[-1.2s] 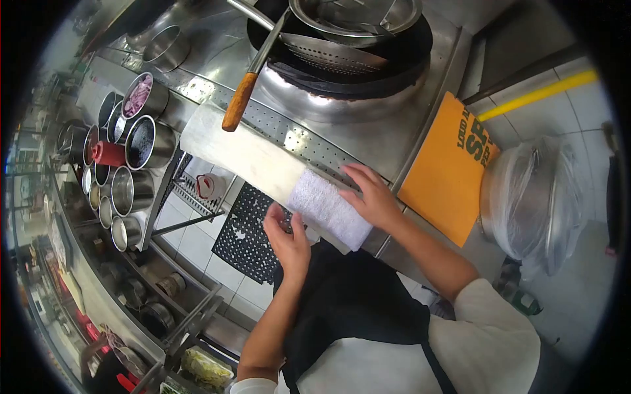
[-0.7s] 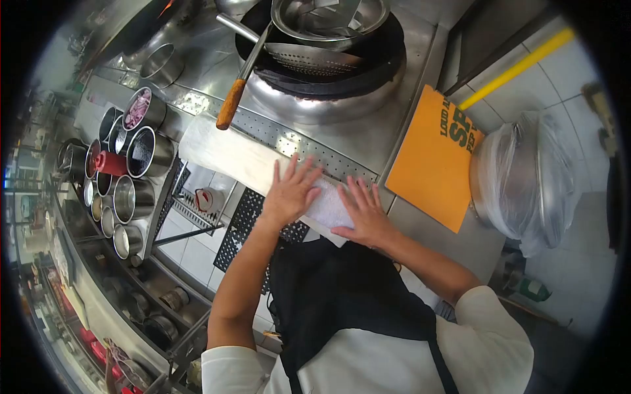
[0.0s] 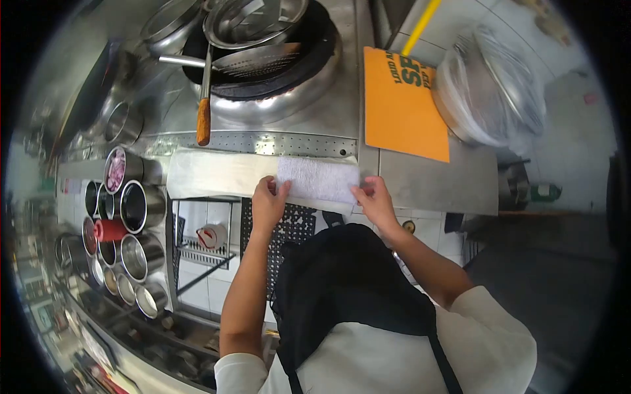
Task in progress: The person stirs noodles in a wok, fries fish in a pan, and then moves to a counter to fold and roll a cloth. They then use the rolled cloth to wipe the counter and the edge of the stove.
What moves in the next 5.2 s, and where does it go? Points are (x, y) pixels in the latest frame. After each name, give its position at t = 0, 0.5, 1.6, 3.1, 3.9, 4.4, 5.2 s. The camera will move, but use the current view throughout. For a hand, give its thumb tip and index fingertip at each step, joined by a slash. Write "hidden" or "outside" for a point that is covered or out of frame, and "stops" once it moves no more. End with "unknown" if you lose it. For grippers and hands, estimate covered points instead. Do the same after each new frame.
long steel press plate with handle: (260, 17) (260, 17) (260, 17) (260, 17) (257, 28) outside (242, 186)
left hand: (288, 184)/(272, 179) (288, 181)/(275, 174) (315, 170)/(309, 159) (311, 205)/(310, 161) (168, 173)/(160, 163) (166, 180)/(164, 150) (197, 166)/(206, 169)
right hand: (352, 191)/(365, 181) (348, 187)/(362, 177) (317, 199)/(326, 161) (318, 206)/(323, 170) (260, 8)/(261, 8) outside (257, 212)/(256, 192)

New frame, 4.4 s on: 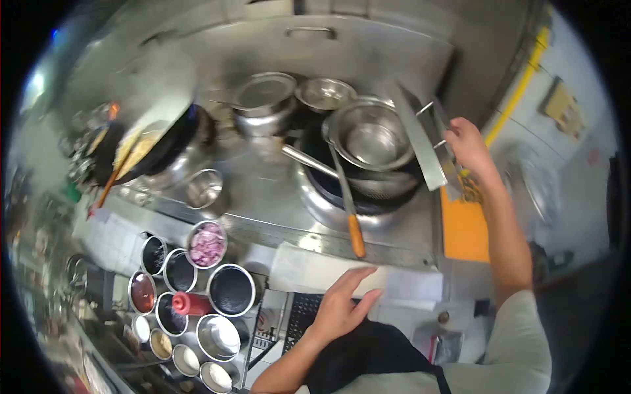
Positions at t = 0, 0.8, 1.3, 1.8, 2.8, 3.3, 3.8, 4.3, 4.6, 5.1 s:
folded lavender cloth: (413, 286) (413, 286) (413, 286) (413, 286) (413, 286) (413, 286) (420, 289) (425, 289) (426, 281) (420, 275)
long steel press plate with handle: (422, 138) (367, 290) (351, 276) (346, 279) (357, 276) (357, 276) (357, 276) (357, 276) (357, 276) (368, 276)
left hand: (379, 291)/(373, 267) (334, 271)/(335, 272) (313, 262)/(313, 262) (308, 266)/(302, 255) (338, 266)/(340, 250) (421, 292)/(430, 274) (438, 278)/(442, 267) (440, 290)/(449, 273) (438, 292)/(444, 272) (351, 267)/(344, 259)
right hand: (447, 130)/(451, 127) (387, 310)/(389, 296) (364, 289)/(368, 279) (360, 287)/(363, 277) (425, 285)/(438, 269) (450, 301)/(458, 294) (441, 300)/(445, 298) (430, 300)/(435, 301) (447, 305)/(450, 303) (410, 272)/(414, 262)

